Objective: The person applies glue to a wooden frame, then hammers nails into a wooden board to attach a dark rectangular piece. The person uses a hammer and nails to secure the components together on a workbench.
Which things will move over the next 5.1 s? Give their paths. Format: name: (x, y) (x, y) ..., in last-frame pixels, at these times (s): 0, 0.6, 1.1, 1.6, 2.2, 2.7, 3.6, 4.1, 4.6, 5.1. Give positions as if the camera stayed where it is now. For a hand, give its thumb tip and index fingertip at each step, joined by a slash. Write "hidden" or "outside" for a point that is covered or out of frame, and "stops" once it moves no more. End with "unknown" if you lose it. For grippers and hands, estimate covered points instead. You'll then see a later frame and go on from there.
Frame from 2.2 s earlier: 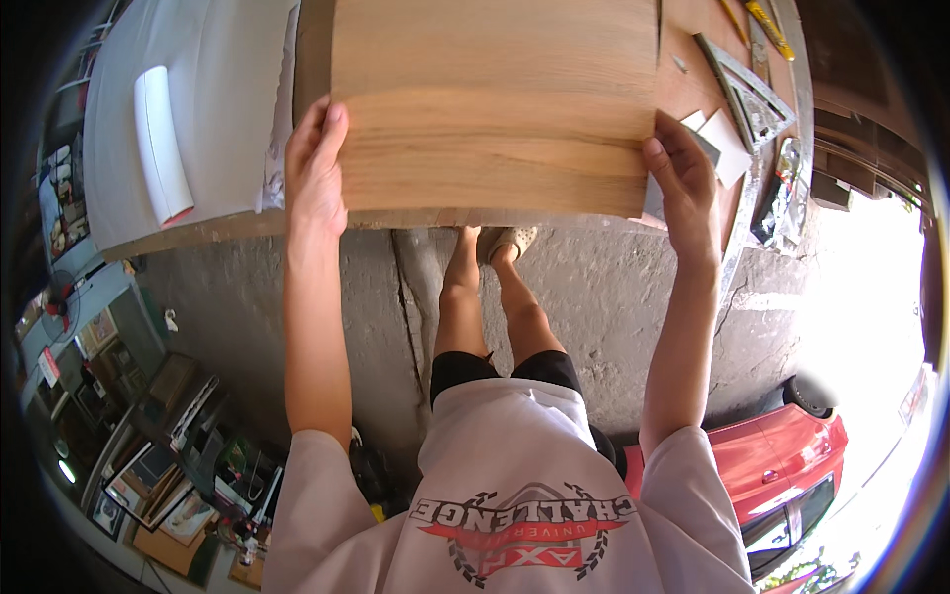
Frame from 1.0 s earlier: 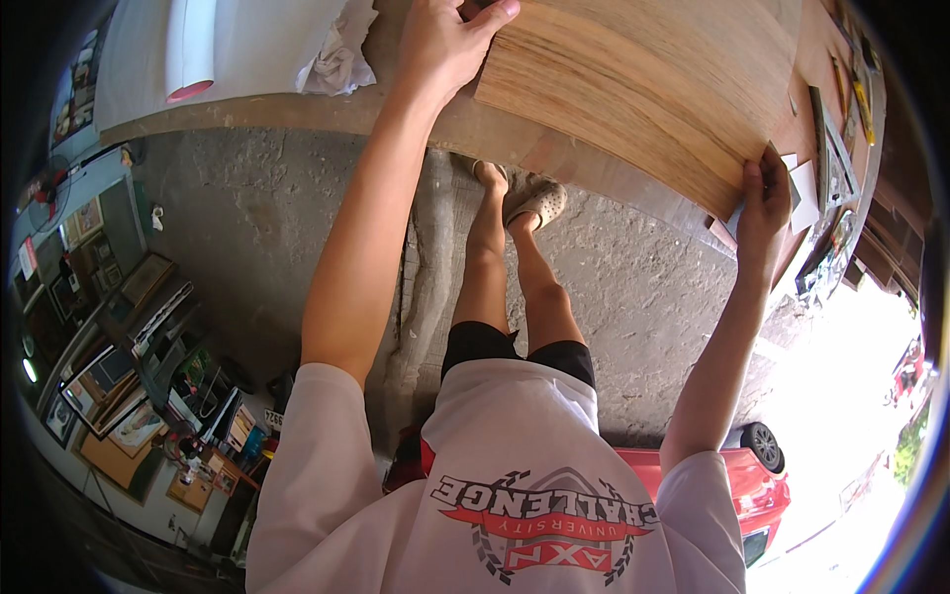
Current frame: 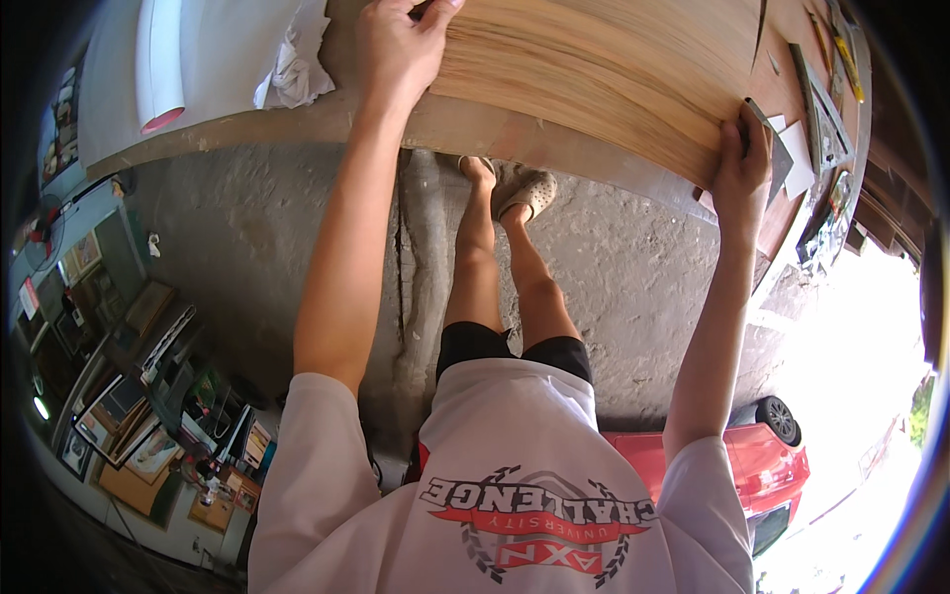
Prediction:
plywood board: (601, 45) (597, 65) (602, 69) (606, 57) (675, 80) (685, 96) (680, 91) (678, 81) (687, 79) (651, 88)
left hand: outside outside (420, 64)/(397, 60) (403, 61)/(408, 60) (494, 56)/(501, 48) (550, 50)/(517, 18) (511, 48)/(498, 32) (508, 38)/(497, 21) (510, 33)/(497, 13) (541, 47)/(531, 20)
right hand: (730, 122)/(740, 105) (719, 121)/(733, 103) (701, 205)/(692, 195) (701, 185)/(682, 187) (763, 206)/(756, 201) (764, 199)/(760, 200) (760, 205)/(764, 198) (761, 201)/(765, 194) (764, 202)/(771, 194) (769, 203)/(777, 197)

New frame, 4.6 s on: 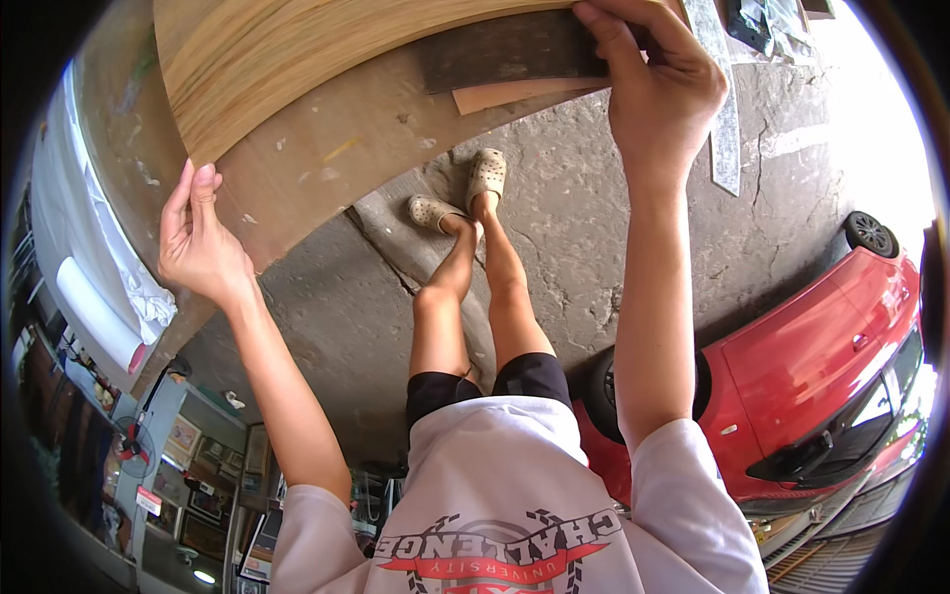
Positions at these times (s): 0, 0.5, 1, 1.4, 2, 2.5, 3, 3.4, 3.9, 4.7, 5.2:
plywood board: (304, 27) (295, 78) (377, 29) (398, 22) (412, 20) (284, 44) (282, 35) (278, 42) (282, 43) (341, 37) (368, 6)
left hand: (201, 169)/(187, 163) (221, 153)/(197, 148) (226, 145)/(205, 140) (227, 143)/(206, 140) (202, 166)/(202, 141) (194, 157)/(195, 140) (191, 159)/(193, 144) (193, 158)/(194, 146) (192, 159)/(194, 146) (203, 153)/(205, 136) (210, 141)/(220, 120)
right hand: (596, 12)/outside (612, 5)/outside (622, 5)/outside (624, 3)/outside (644, 8)/outside outside outside outside outside outside (658, 1)/outside

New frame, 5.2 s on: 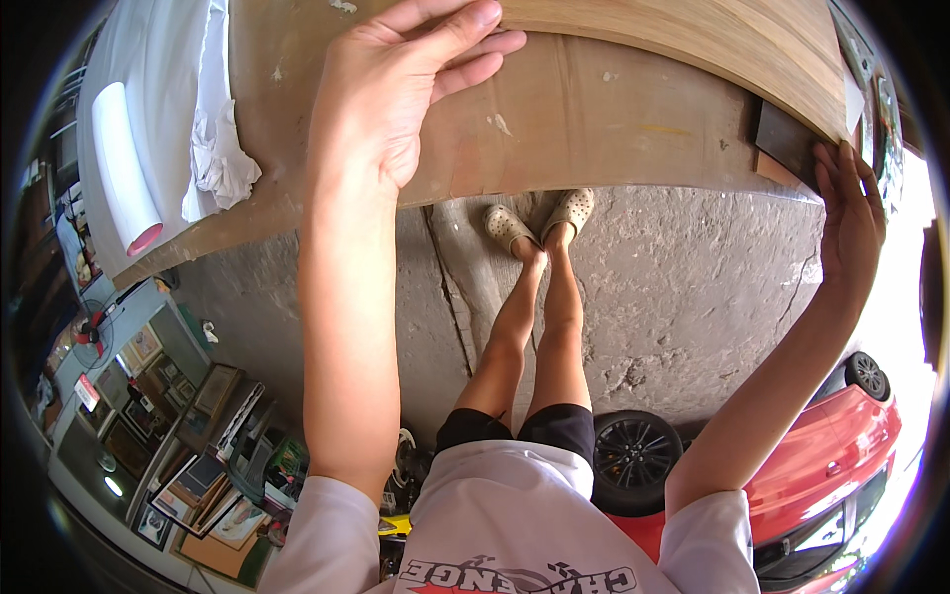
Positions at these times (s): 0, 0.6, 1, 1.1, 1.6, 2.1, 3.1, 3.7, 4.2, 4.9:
plywood board: (698, 27) (703, 25) (703, 29) (702, 27) (703, 34) (662, 35) outside outside outside outside
left hand: (490, 7)/(482, 1) outside outside outside (516, 32)/(483, 4) (498, 27)/(479, 5) (441, 25)/(435, 28) (462, 52)/(437, 35) (449, 47)/(428, 35) (507, 68)/(481, 47)
right hand: (842, 152)/(837, 143) (845, 154)/(838, 143) (846, 155)/(839, 145) (846, 155)/(839, 145) (844, 154)/(837, 143) (839, 145)/(831, 139) (832, 134)/(817, 137) (828, 134)/(813, 140) (823, 131)/(809, 132) (820, 147)/(811, 150)

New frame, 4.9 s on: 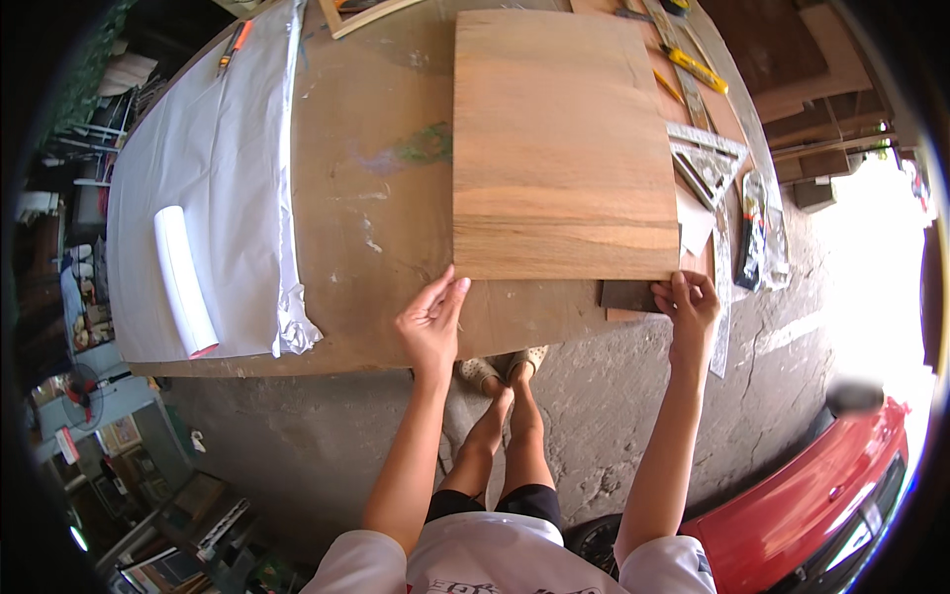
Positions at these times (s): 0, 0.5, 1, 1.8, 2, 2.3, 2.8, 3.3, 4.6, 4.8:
small cardboard nail box: hidden outside outside outside outside (455, 174) (375, 220) (339, 208) (343, 239) (343, 248)
left hand: (463, 283)/(449, 268) (472, 295)/(457, 275) (364, 259)/(367, 253) (363, 262)/(367, 257) (366, 264)/(367, 258) (366, 251)/(370, 233) (307, 217)/(394, 189) (294, 191)/(318, 197) (326, 209)/(310, 220) (327, 220)/(306, 229)
right hand: (678, 272)/(674, 276) (686, 280)/(684, 286) (671, 22)/(677, 26) outside outside (440, 228)/(502, 151) (384, 291)/(440, 207) (416, 281)/(442, 230) (635, 11)/(657, 18) (641, 26)/(657, 28)

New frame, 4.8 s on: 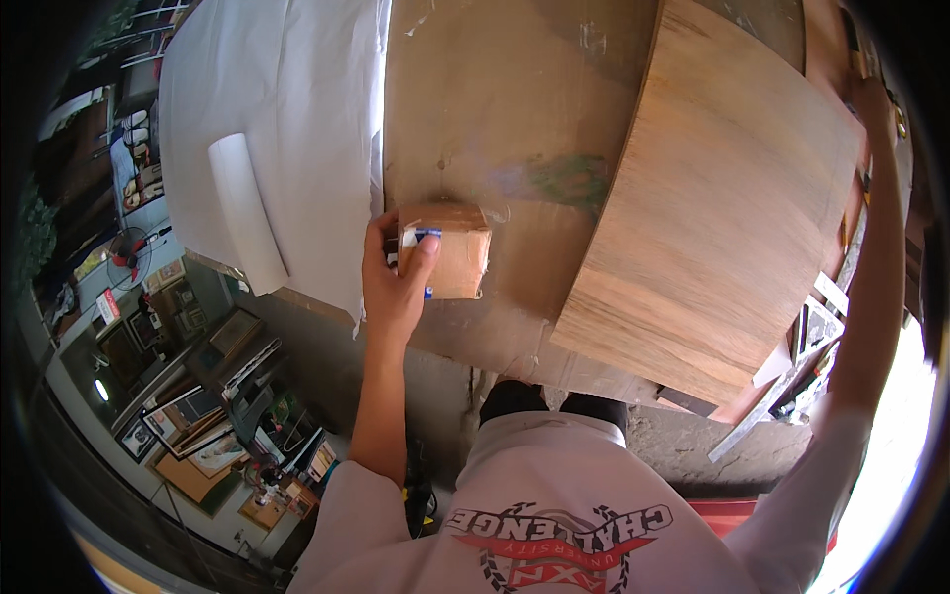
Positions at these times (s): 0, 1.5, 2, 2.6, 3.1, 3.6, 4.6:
small cardboard nail box: (444, 252) (427, 274) (421, 273) (411, 278) (386, 276) (384, 256) (426, 131)
wooden-handled hammer: (858, 59) (528, 136) stops
pile of small nails: hidden (490, 227) (485, 229) (477, 239) stops
single small nail: hidden (507, 256) (521, 265) (539, 277) (542, 277) (544, 275) (441, 294)
left hand: (431, 232)/(401, 210) (446, 283)/(392, 236) (443, 290)/(388, 235) (432, 302)/(376, 241) (346, 292)/(354, 228) (334, 294)/(358, 218) (441, 305)/(438, 295)
right hand: (844, 82)/(857, 93) (535, 275)/(528, 257) (531, 269)/(528, 260) (552, 284)/(549, 274) (557, 279)/(559, 270) (569, 279)/(569, 267) (463, 302)/(460, 293)

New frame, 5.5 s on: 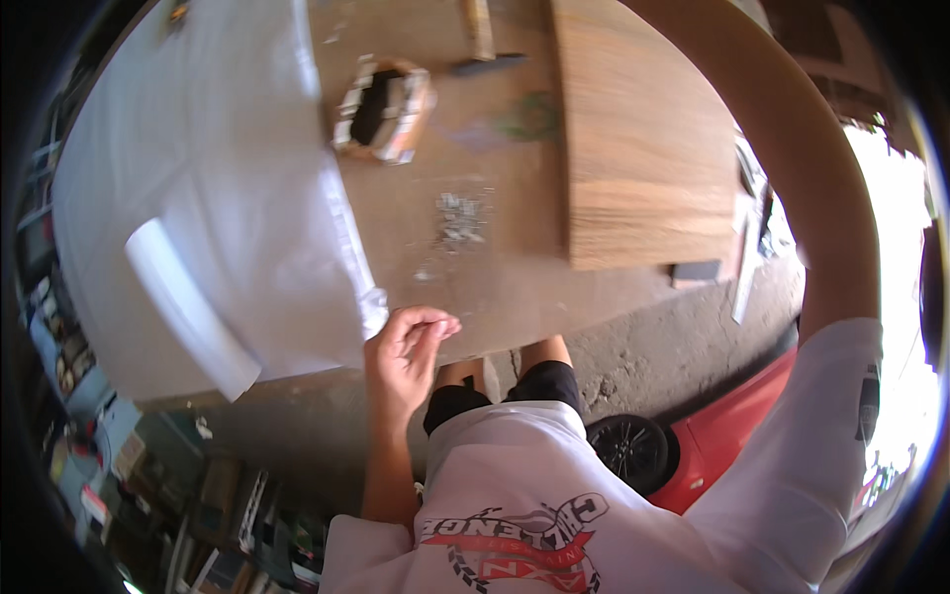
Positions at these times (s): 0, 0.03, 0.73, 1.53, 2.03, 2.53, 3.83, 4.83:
wooden-handled hammer: (479, 27) (482, 22) (765, 279) (717, 231) (729, 256) (744, 296) (726, 284) (744, 290)
single small nail: (454, 324) (460, 325) (693, 289) (709, 239) (708, 240) (709, 242) (717, 243) (719, 244)
left hand: (438, 322)/(439, 320) (442, 323)/(443, 321) (684, 289)/(688, 287) (710, 239)/(708, 235) (709, 240)/(707, 238) (707, 241)/(708, 238) (704, 244)/(712, 244) (708, 247)/(713, 247)
right hand: outside outside (751, 298)/(742, 301) (718, 255)/(711, 247) (721, 288)/(719, 278) (739, 326)/(735, 308) (728, 320)/(735, 299) (732, 323)/(744, 300)

